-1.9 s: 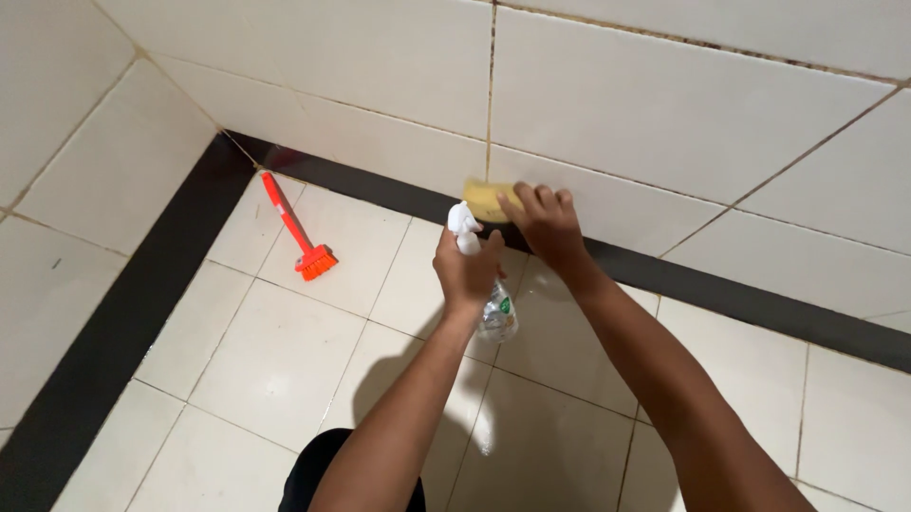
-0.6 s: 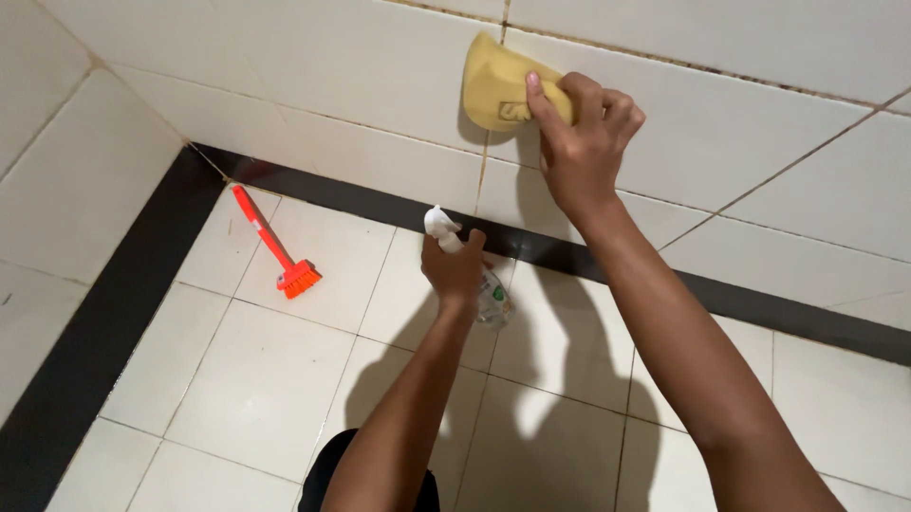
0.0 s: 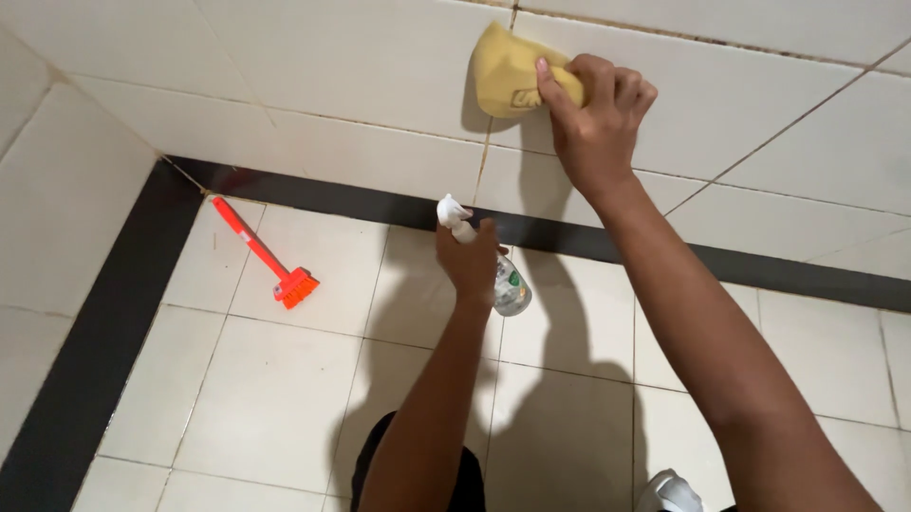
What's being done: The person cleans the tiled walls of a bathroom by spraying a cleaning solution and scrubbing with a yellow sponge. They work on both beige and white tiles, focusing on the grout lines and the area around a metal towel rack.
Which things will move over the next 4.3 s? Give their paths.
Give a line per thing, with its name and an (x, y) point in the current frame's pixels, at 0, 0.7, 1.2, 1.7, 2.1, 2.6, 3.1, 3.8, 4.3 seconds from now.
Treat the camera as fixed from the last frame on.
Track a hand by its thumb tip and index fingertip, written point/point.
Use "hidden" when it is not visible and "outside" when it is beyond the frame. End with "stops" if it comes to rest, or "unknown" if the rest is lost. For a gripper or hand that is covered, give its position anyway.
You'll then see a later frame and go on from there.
yellow sponge: (521, 77) (524, 101) (459, 200) (440, 173) outside (439, 99) (453, 107) outside (457, 166)
clear spray bottle with white trigger: (488, 263) (477, 268) (461, 259) (440, 256) (450, 242) stops
left hand: (490, 221)/(470, 211) (478, 232)/(459, 220) (466, 221)/(448, 208) (446, 216)/(431, 203) (463, 204)/(450, 196) (460, 205)/(447, 198) (458, 201)/(442, 189) (463, 188)/(451, 198) (457, 198)/(443, 183)
right hand: (563, 92)/(544, 70) (560, 118)/(543, 95) (501, 207)/(470, 185) (483, 178)/(454, 159) (545, 15)/outside (483, 123)/(459, 91) (506, 118)/(475, 90) outside (501, 180)/(471, 156)

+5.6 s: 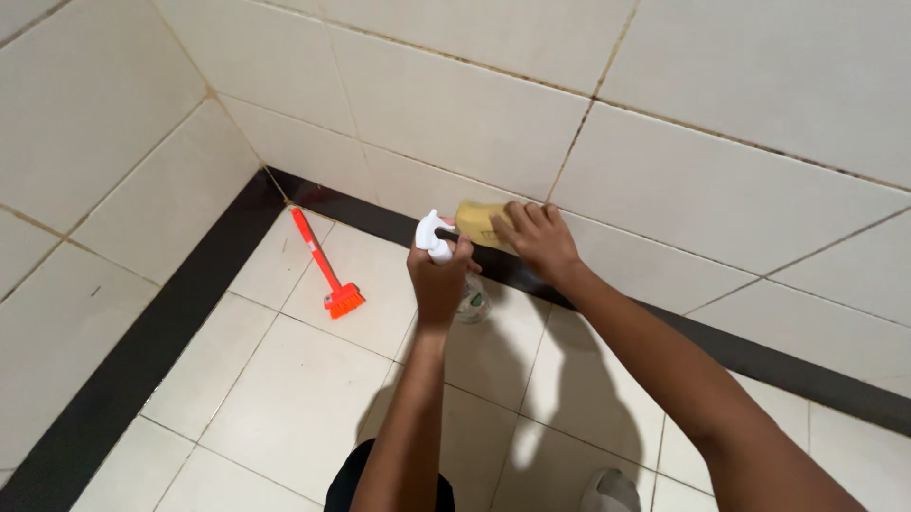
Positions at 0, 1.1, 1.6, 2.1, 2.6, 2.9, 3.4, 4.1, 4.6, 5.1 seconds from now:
yellow sponge: (485, 225) (718, 16) (583, 167) (728, 41) (681, 76) (603, 225) (818, 79) (654, 234) (807, 128) (767, 142)
clear spray bottle with white trigger: (454, 270) (550, 265) (553, 261) (575, 267) (577, 266) (578, 267) (612, 280) (617, 277) (634, 300) (639, 302)
left hand: (466, 236)/(456, 224) (578, 228)/(561, 222) (575, 225)/(563, 206) (599, 235)/(588, 214) (604, 230)/(588, 217) (607, 230)/(593, 214) (649, 250)/(636, 229) (658, 245)/(643, 227) (679, 276)/(665, 257) (683, 274)/(664, 263)
right hand: (517, 236)/(495, 212) (738, 87)/(781, 21) (626, 189)/(601, 155) (757, 95)/(769, 30) (715, 113)/(717, 65) (632, 249)/(609, 223) (848, 137)/(871, 68) (688, 257)/(658, 230) (855, 164)/(867, 109) (798, 176)/(807, 128)

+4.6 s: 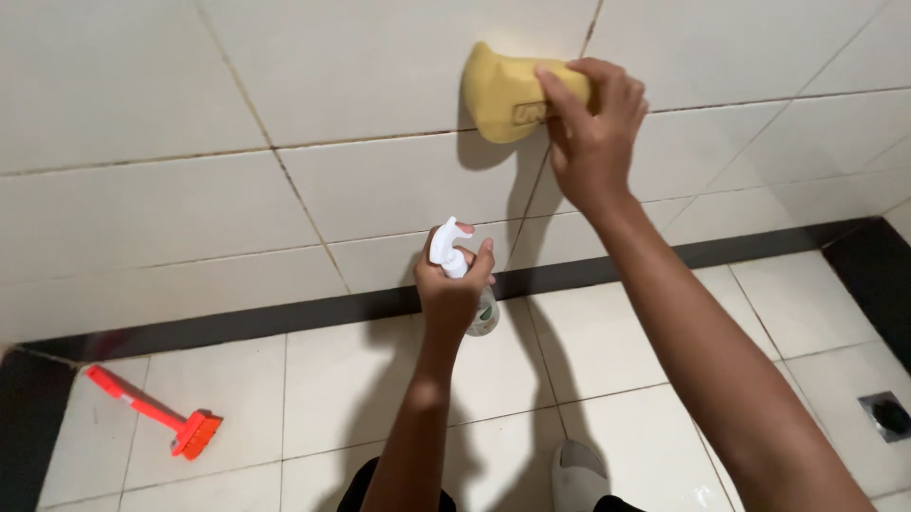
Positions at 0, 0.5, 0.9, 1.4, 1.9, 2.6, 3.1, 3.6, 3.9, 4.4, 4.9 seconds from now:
yellow sponge: (515, 95) (496, 115) (495, 223) (604, 58) (517, 185) (502, 148) (456, 242) (424, 105) (412, 96) (336, 249) (353, 258)
clear spray bottle with white trigger: (467, 282) (473, 281) (485, 277) (494, 278) (498, 277) (467, 302) (445, 316) (423, 308) (381, 329) (329, 364) (348, 356)
left hand: (490, 245)/(473, 234) (493, 242)/(476, 239) (504, 239)/(486, 225) (514, 238)/(498, 243) (515, 235)/(497, 228) (485, 267)/(470, 257) (458, 279)/(443, 272) (434, 272)/(416, 260) (386, 288)/(366, 281) (334, 320)/(312, 314) (353, 312)/(333, 306)
right hand: (557, 112)/(542, 71) (530, 132)/(514, 96) (524, 235)/(497, 217) (637, 90)/(631, 39) (565, 193)/(537, 165) (537, 164)/(526, 131) (490, 242)/(462, 223) (459, 132)/(444, 82) (447, 129)/(432, 85) (381, 248)/(345, 232) (389, 256)/(360, 241)

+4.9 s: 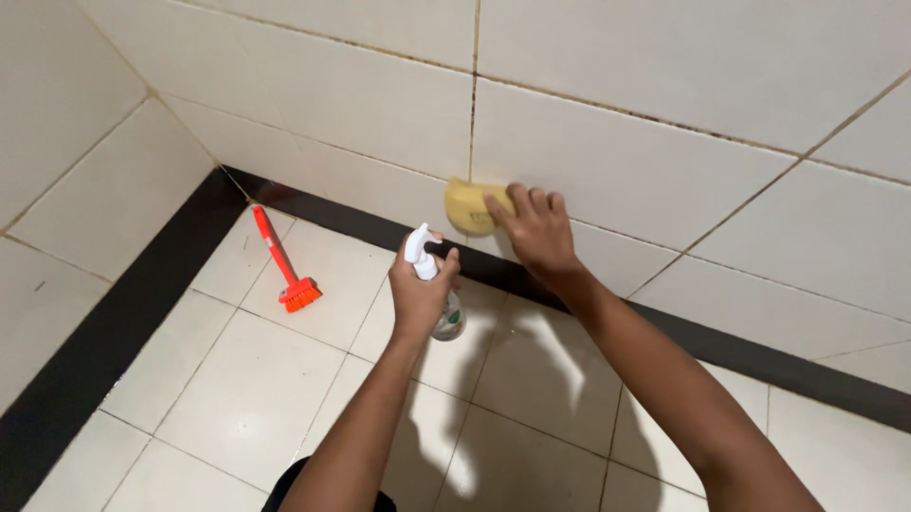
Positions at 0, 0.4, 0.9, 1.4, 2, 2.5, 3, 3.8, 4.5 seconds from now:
yellow sponge: (478, 206) (476, 115) (508, 219) (576, 176) (684, 176) (679, 245) (742, 201) (756, 277) (608, 227)
clear spray bottle with white trigger: (436, 286) (434, 286) (453, 286) (502, 285) (547, 291) (566, 304) (587, 322) (597, 336) (571, 321)
left hand: (456, 252)/(442, 239) (456, 250)/(442, 238) (476, 255)/(465, 240) (528, 259)/(518, 243) (575, 270)/(568, 252) (596, 285)/(589, 266) (620, 305)/(613, 289) (630, 319)/(624, 301) (602, 297)/(596, 280)
right hand: (510, 219)/(490, 194) (508, 146)/(503, 105) (545, 238)/(524, 212) (609, 202)/(604, 170) (717, 203)/(714, 170) (721, 269)/(701, 237) (777, 225)/(781, 191) (797, 301)/(790, 268) (635, 251)/(633, 220)

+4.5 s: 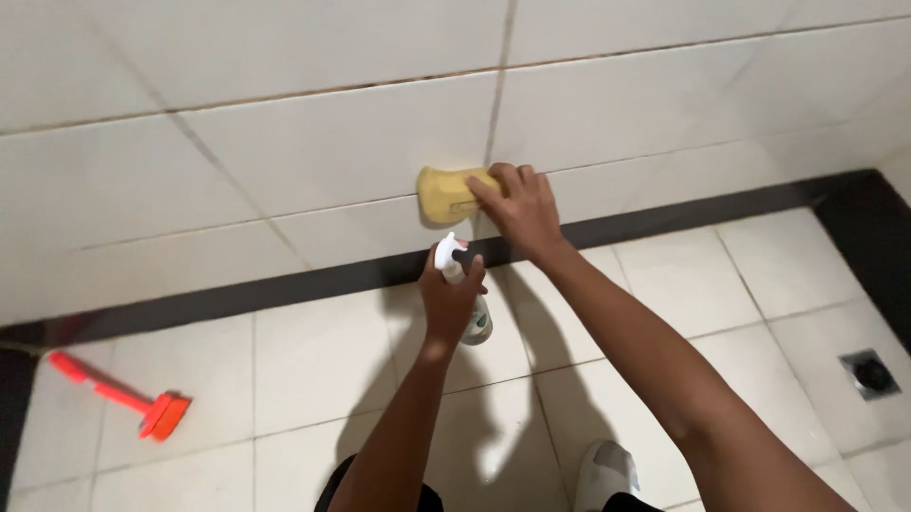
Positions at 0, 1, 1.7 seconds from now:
yellow sponge: (454, 193) (382, 193) (353, 177)
clear spray bottle with white trigger: (465, 293) (370, 294) (347, 262)
left hand: (480, 258)/(468, 245) (373, 253)/(355, 244) (349, 227)/(329, 217)
right hand: (487, 204)/(471, 178) (413, 204)/(390, 178) (385, 193)/(362, 156)

